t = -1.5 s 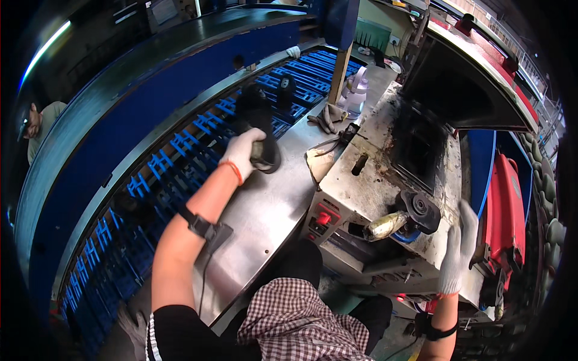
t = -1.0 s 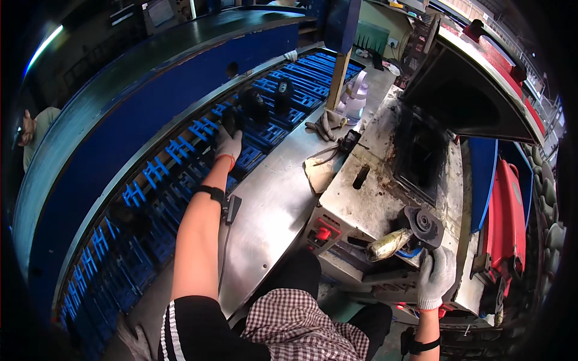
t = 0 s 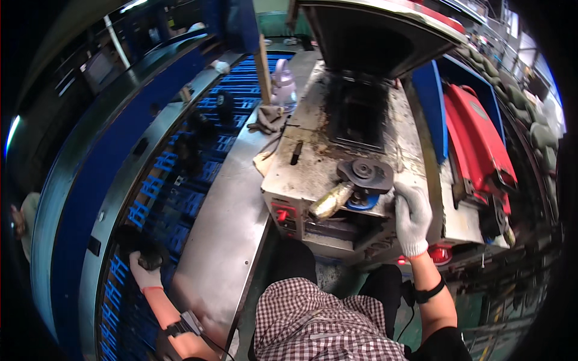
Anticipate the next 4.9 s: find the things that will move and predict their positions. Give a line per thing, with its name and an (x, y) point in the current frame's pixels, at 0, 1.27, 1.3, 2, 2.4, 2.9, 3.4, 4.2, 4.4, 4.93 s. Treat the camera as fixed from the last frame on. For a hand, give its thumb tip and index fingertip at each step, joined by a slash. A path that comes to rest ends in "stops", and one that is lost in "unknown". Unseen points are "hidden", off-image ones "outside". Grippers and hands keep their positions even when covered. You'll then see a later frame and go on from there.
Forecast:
black leather shoe: (140, 246) (360, 98) (361, 98) (379, 137) hidden hidden hidden hidden hidden hidden
black leather shoe: hidden hidden hidden hidden hidden hidden hidden (478, 156) (474, 151) (507, 183)
red press lid with black handle: (379, 34) (385, 33) (384, 33) (360, 88) (363, 104) (363, 104) (362, 94) stops
red press lid with black handle: (474, 144) (474, 144) (474, 144) (474, 144) (474, 144) (474, 144) (474, 144) (504, 107) (499, 93) (489, 90)
cam lock lever with taped handle: (348, 188) (348, 188) (348, 188) (348, 188) (335, 190) (378, 189) (377, 184) stops
left hand: (135, 253)/(137, 249) outside outside (410, 74)/(378, 78) (391, 147)/(367, 146) (391, 141)/(369, 143) (459, 174)/(459, 161) (515, 101)/(517, 79) (514, 74)/(516, 58) (509, 117)/(489, 75)
right hand: (398, 199)/(395, 188) (332, 115)/(347, 108) (330, 115)/(345, 107) (365, 211)/(351, 190) (324, 214)/(296, 202) (433, 216)/(408, 203) (502, 232)/(502, 231) (476, 170)/(482, 154) (474, 162)/(478, 156) (522, 202)/(505, 187)

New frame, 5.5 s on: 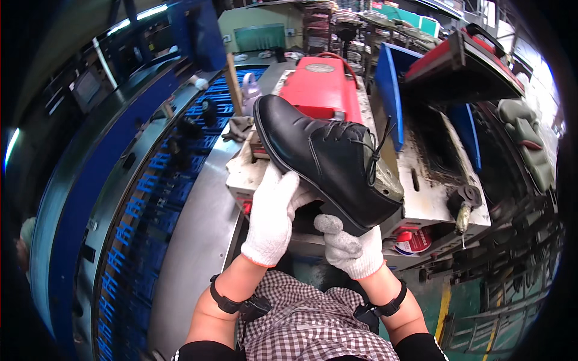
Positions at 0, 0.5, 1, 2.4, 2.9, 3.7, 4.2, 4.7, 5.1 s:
black leather shoe: (325, 161) (212, 199) (150, 179) (169, 158) stops
black leather shoe: hidden (110, 277) (110, 277) (143, 241) (409, 150) (443, 131) (456, 142) hidden hidden
red press lid with black handle: (465, 72) (465, 72) (465, 72) (465, 72) (465, 72) (453, 74) (469, 103) (443, 129) (440, 128)
left hand: (294, 172)/(299, 147) (216, 221)/(224, 200) (178, 182)/(176, 181) (146, 267)/(146, 253) (344, 196)/(304, 125) (461, 28)/(453, 26) (461, 87)/(454, 71) (428, 171)/(434, 146) (430, 176)/(431, 157)
right hand: (361, 195)/(325, 198) (287, 216)/(268, 203) (285, 239)/(279, 215) (290, 251)/(283, 233) (409, 200)/(411, 165) (431, 152)/(441, 137) (459, 192)/(462, 168) (455, 231)/(455, 223) (490, 205)/(495, 195)

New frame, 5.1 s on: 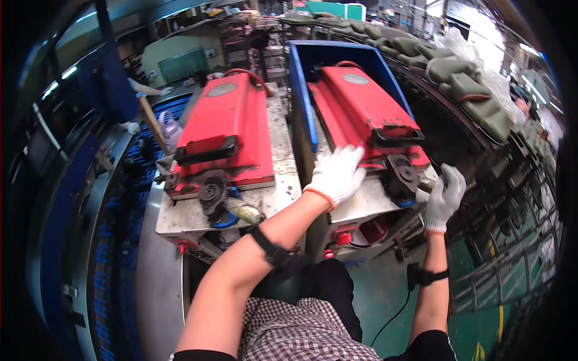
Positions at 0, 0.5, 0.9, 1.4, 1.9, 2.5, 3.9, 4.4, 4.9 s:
cam lock lever with taped handle: (227, 201) (227, 200) (223, 199) (230, 200) (229, 200) (229, 200) (229, 200) (226, 206) (217, 210)
left hand: (359, 169)/(357, 149) (241, 157)/(223, 157) (246, 158)/(232, 161) (248, 158)/(235, 157) (250, 162)/(235, 162) stops
right hand: (443, 178)/(446, 167) (237, 213)/(230, 189) (241, 207)/(229, 197) (245, 204)/(239, 199) (247, 204)/(239, 199) (248, 204)/(241, 198) (246, 203)/(238, 197) (237, 220)/(233, 213) (217, 222)/(215, 212)

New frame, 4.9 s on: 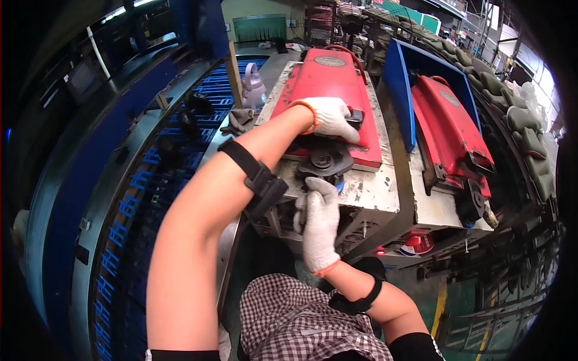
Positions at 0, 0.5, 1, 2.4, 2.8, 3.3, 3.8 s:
black leather shoe: hidden hidden (324, 100) (138, 172) (157, 164) stops
red press lid with black handle: (330, 95) (338, 90) (337, 25) (326, 25) stops
cam lock lever with taped handle: (316, 179) (304, 178) stops
left hand: (358, 142)/(338, 134) (346, 80)/(343, 64) (332, 30)/outside (161, 164)/(150, 165) (189, 180)/(171, 177) (382, 167)/(391, 127) (473, 179)/(476, 166)
right hand: (313, 191)/(309, 180) (298, 202)/(295, 176) (309, 114)/(328, 94) (369, 182)/(367, 166) (401, 178)/(400, 164) (488, 201)/(487, 197) (490, 203)/(484, 198)

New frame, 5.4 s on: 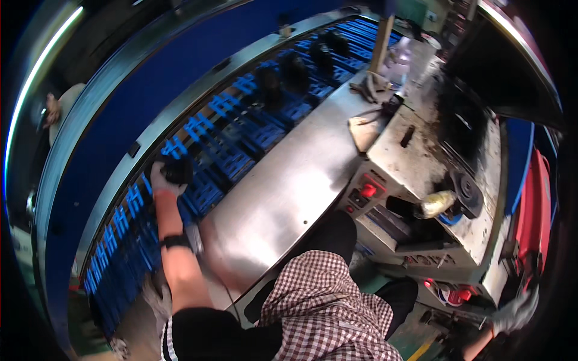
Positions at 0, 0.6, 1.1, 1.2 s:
black leather shoe: (172, 170) (515, 149) (505, 127) (503, 125)
red press lid with black handle: (506, 68) (506, 68) (520, 81) (518, 80)
left hand: (160, 160)/(169, 159) (431, 125)/(448, 122) unknown
right hand: (531, 288)/(537, 281) (473, 166)/(484, 126) (451, 121)/(459, 115) (450, 119)/(458, 115)

